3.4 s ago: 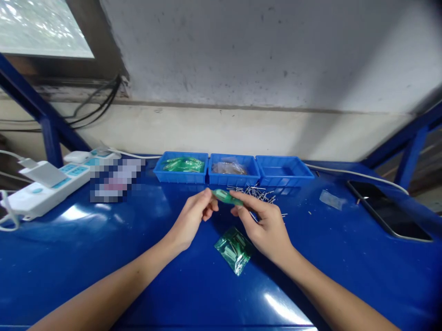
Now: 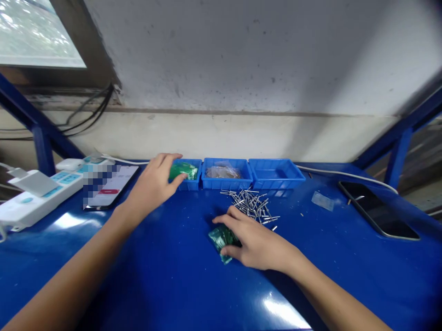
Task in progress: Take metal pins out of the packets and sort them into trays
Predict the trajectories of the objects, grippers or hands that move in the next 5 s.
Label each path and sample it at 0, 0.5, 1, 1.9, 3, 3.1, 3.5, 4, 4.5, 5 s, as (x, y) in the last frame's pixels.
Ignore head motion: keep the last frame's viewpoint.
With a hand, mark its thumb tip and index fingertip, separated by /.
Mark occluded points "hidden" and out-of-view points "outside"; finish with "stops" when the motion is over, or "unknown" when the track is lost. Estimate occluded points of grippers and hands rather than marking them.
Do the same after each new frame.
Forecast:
green plastic packet: (224, 242) (223, 218) (216, 208) (215, 202) (221, 210) (222, 207) (212, 204) (220, 206) (205, 211) (173, 171)
left hand: (185, 174)/(183, 158) (208, 204)/(213, 210) (206, 214)/(208, 213) (209, 212)/(211, 205) (211, 221)/(220, 219) (213, 221)/(219, 216) (203, 201)/(205, 209) (206, 215)/(214, 213) (205, 204)/(206, 202) (180, 173)/(181, 171)
right hand: (225, 249)/(212, 221) (227, 221)/(227, 224) (225, 206)/(222, 217) (223, 210)/(216, 213) (230, 201)/(223, 215) (227, 205)/(221, 214) (228, 220)/(209, 207) (226, 206)/(220, 215) (233, 226)/(207, 215) (251, 200)/(238, 194)

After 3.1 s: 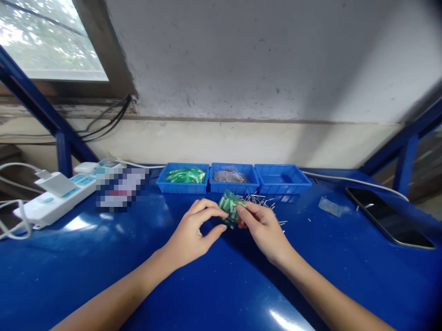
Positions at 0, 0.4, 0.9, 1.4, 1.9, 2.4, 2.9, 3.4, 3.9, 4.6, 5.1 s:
green plastic packet: (231, 209) (221, 206) (229, 208) (215, 213) (183, 175) (186, 177) (192, 176) hidden hidden hidden hidden
pile of metal pins: (262, 205) (262, 205) (262, 205) (262, 205) (262, 205) (262, 205) (261, 215) (246, 215) stops
metal pin: hidden hidden hidden hidden hidden hidden hidden hidden hidden (214, 221) (227, 223)
left hand: (223, 223)/(228, 218) (212, 203)/(214, 211) (216, 217)/(224, 215) (215, 206)/(215, 204) (190, 176)/(190, 175) (190, 180)/(188, 180) (201, 188)/(196, 171) (233, 216)/(235, 214) (226, 220)/(222, 213) (206, 216)/(201, 210) (222, 221)/(221, 228)
right hand: (236, 207)/(230, 217) (237, 223)/(219, 209) (235, 208)/(229, 218) (241, 228)/(217, 216) (259, 203)/(246, 197) (267, 193)/(260, 189) (261, 200)/(257, 195) (243, 214)/(239, 214) (238, 217)/(234, 211) (236, 219)/(231, 213) (232, 226)/(226, 220)

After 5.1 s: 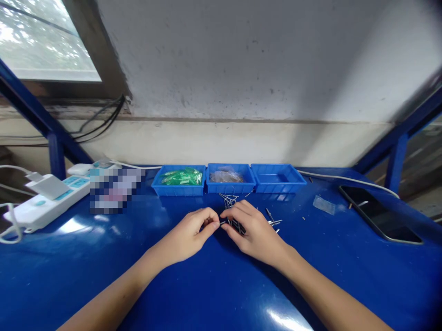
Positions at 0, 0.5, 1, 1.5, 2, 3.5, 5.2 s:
metal pin: (222, 223) (221, 219) (220, 216) (280, 178) hidden hidden hidden
left hand: (217, 221)/(216, 229) (215, 216)/(216, 213) (211, 211)/(214, 222) (211, 219)/(212, 225) (212, 214)/(218, 216) (205, 205)/(216, 200) (197, 207)/(194, 232)
right hand: (227, 226)/(221, 220) (229, 219)/(227, 224) (229, 218)/(227, 221) (246, 197)/(245, 191) (225, 220)/(225, 222) (236, 186)/(239, 173) (205, 213)/(202, 216)

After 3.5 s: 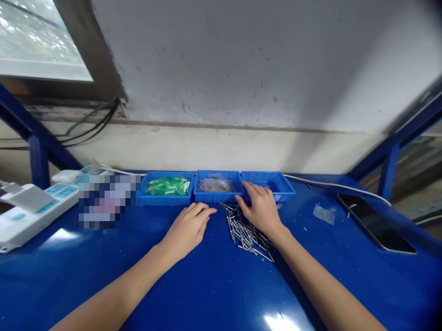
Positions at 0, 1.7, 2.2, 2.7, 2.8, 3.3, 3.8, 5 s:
metal pin: hidden (203, 226) (218, 215) (210, 218) (211, 221) (197, 227) (252, 189) hidden
left hand: (206, 215)/(217, 210) (199, 220)/(195, 246) unknown
right hand: (238, 195)/(241, 181) (207, 227)/(204, 229) (228, 220)/(225, 225) (220, 222)/(218, 230) (214, 218)/(214, 231) (200, 232)/(197, 230) (254, 189)/(255, 192) (215, 225)/(212, 220)

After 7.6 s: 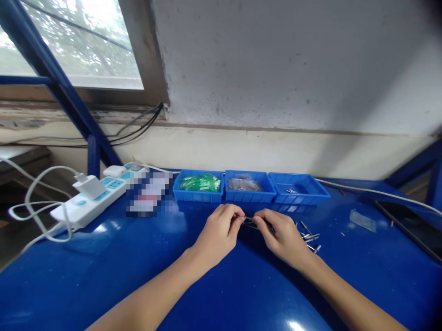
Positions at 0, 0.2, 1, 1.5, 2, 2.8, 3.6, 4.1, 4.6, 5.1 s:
metal pin: hidden hidden hidden hidden (245, 224) (258, 203) hidden hidden hidden hidden
metal pin: hidden hidden hidden hidden hidden hidden (246, 219) (246, 218) (259, 205) hidden
left hand: (240, 216)/(243, 219) (237, 213)/(239, 222) (231, 221)/(233, 225) (230, 225)/(237, 225) (238, 222)/(244, 210) (247, 224)/(244, 223) (236, 216)/(240, 225) (239, 215)/(242, 221) (241, 219)/(246, 225) (240, 225)/(237, 231)
right hand: (255, 218)/(253, 223) (252, 222)/(251, 219) (250, 220)/(247, 213) (248, 227)/(244, 222) (250, 225)/(247, 228) (271, 205)/(270, 207) (249, 223)/(243, 220) (253, 220)/(249, 222) (271, 207)/(270, 207) (251, 223)/(248, 214)

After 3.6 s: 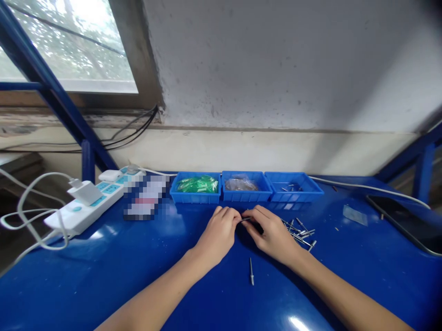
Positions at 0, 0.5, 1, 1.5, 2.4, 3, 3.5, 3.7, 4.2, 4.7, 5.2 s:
metal pin: (245, 219) (245, 218) (257, 204) hidden hidden hidden hidden hidden hidden hidden hidden
metal pin: hidden hidden hidden (242, 225) (266, 190) hidden hidden hidden hidden hidden hidden
left hand: (235, 217)/(240, 225) (238, 215)/(241, 221) (240, 219)/(245, 225) (240, 225)/(237, 231) (241, 218)/(246, 223) (245, 224)/(248, 231) (243, 225)/(246, 233) (246, 223)/(248, 225) (232, 214)/(233, 220) (234, 213)/(239, 217) (239, 214)/(241, 220)
right hand: (248, 223)/(242, 220) (252, 219)/(248, 221) (268, 206)/(268, 206) (250, 223)/(246, 214) (271, 197)/(270, 199) unknown

